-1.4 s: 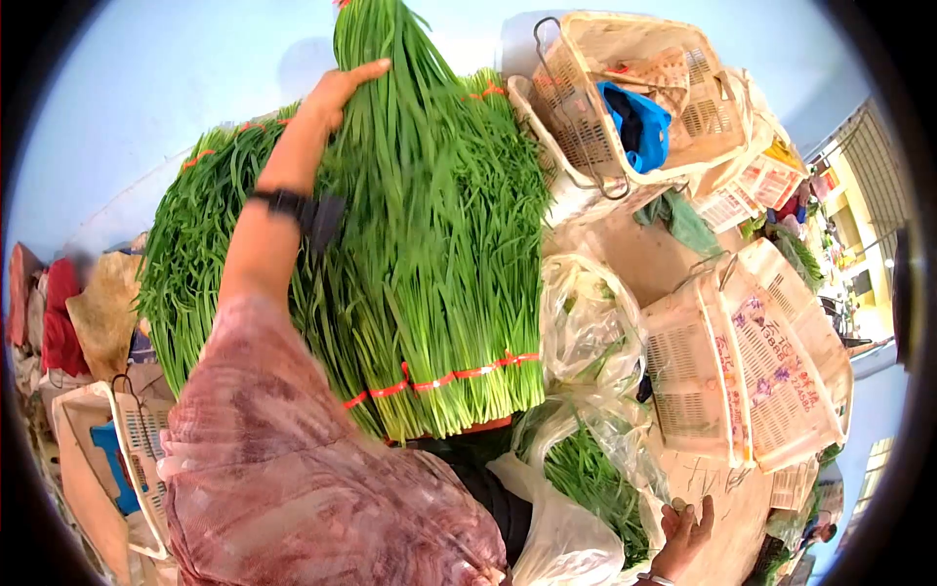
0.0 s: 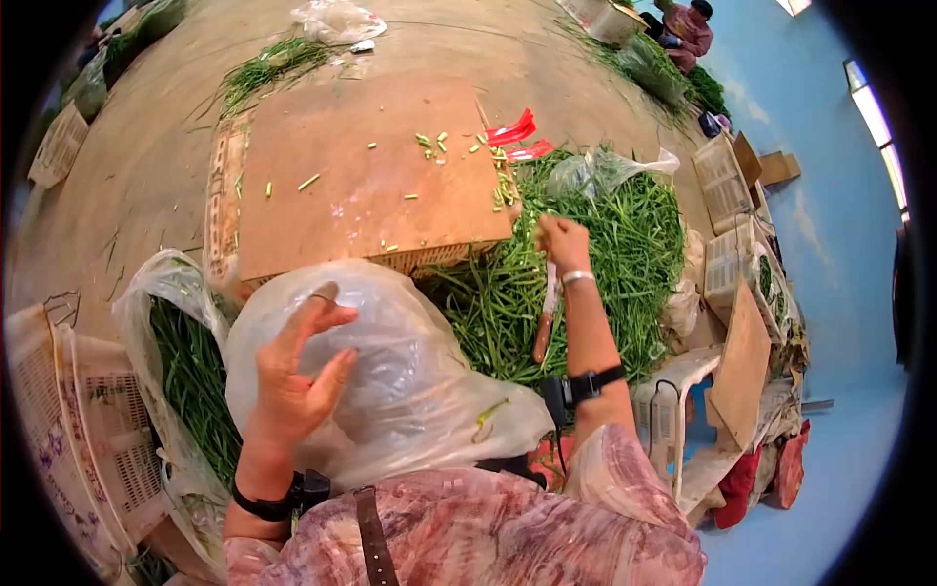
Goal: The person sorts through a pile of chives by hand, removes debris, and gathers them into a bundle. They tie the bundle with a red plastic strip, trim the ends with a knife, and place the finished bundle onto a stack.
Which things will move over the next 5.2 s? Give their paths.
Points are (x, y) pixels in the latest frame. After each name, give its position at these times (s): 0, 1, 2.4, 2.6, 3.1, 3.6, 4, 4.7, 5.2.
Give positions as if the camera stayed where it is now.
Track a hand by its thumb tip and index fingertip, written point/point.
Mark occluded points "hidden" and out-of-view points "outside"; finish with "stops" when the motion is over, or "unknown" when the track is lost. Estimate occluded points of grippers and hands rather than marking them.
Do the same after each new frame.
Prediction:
red plastic strip: hidden (621, 174) (235, 168) (257, 178) (300, 150) (290, 138) (311, 133) (242, 191) (242, 191)
left hand: (339, 345)/(323, 283) (361, 218)/(343, 162) (254, 220)/(267, 214) (300, 213)/(312, 205) (331, 198)/(346, 191) (324, 196)/(346, 192) (197, 300)/(195, 286) (269, 429)/(260, 444) (273, 439)/(249, 458)
right hand: (540, 211)/(535, 222) (697, 151)/(690, 137) (451, 153)/(439, 139) (529, 169)/(504, 148) (325, 174)/(314, 149) (316, 173)/(305, 158) (331, 153)/(320, 139) (310, 198)/(306, 187) (290, 216)/(285, 206)

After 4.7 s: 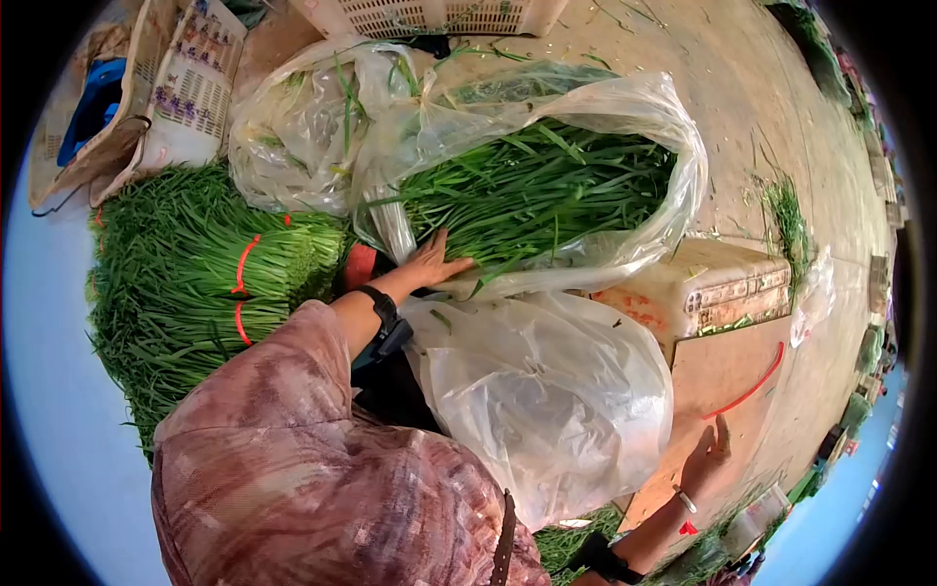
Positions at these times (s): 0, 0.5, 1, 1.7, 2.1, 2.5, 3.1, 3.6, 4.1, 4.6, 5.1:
handful of loose chives: hidden hidden hidden hidden hidden hidden (510, 214) (520, 183) (510, 200) (533, 183) (527, 171)
left hand: (470, 259)/(441, 223) (453, 254)/(424, 208) (447, 278)/(447, 260) (474, 277)/(458, 220) (458, 281)/(456, 208) (455, 270)/(444, 203) (453, 268)/(442, 204) (454, 194)/(462, 155) (429, 217)/(449, 173) (437, 201)/(452, 170) (487, 189)/(490, 163)
right hand: (712, 425)/(720, 412) (710, 415)/(717, 401) (670, 340)/(675, 308) (492, 331)/(483, 326) (475, 329)/(469, 314) (476, 325)/(475, 319) (476, 320)/(481, 318) (471, 319)/(479, 314) (498, 271)/(495, 258) (470, 202)/(486, 141) (455, 191)/(488, 113)

